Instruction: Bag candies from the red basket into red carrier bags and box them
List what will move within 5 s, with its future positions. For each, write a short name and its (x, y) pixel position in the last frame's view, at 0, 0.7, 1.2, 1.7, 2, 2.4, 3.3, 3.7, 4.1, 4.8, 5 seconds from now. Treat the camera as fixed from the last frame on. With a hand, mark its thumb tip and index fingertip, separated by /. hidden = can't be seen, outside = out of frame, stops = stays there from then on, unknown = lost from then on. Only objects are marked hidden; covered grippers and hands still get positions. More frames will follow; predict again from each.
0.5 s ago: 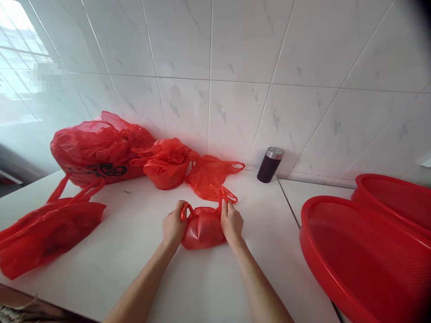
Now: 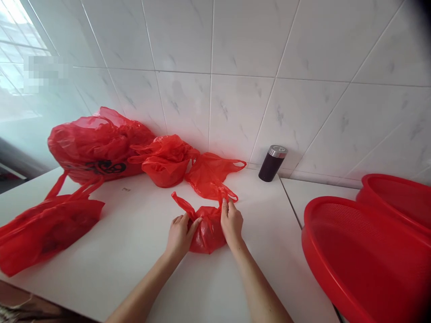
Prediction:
small filled red carrier bag: (207, 230) (208, 228) (208, 227) (209, 227) (212, 235) (212, 241) (146, 236) (66, 240) (81, 231) stops
empty red carrier bag: (212, 175) (212, 175) (212, 175) (212, 175) (212, 175) (212, 175) (212, 175) (212, 177) (214, 182) (224, 219) (230, 221)
left hand: (199, 217)/(193, 227) (194, 221)/(186, 234) (189, 220)/(197, 215) (192, 221)/(201, 212) (203, 224)/(209, 216) (185, 223)/(196, 227) (143, 210)/(141, 213) (91, 202)/(90, 198) (212, 208)/(208, 213) (185, 192)/(189, 180) (206, 210)/(201, 186)
right hand: (226, 201)/(222, 204) (235, 200)/(231, 200) (230, 205)/(229, 207) (230, 205)/(230, 206) (237, 202)/(227, 202) (246, 203)/(246, 208) (236, 208)/(235, 204) (236, 207)/(236, 203) (223, 209)/(220, 208) (254, 243)/(239, 224) (263, 255)/(250, 210)

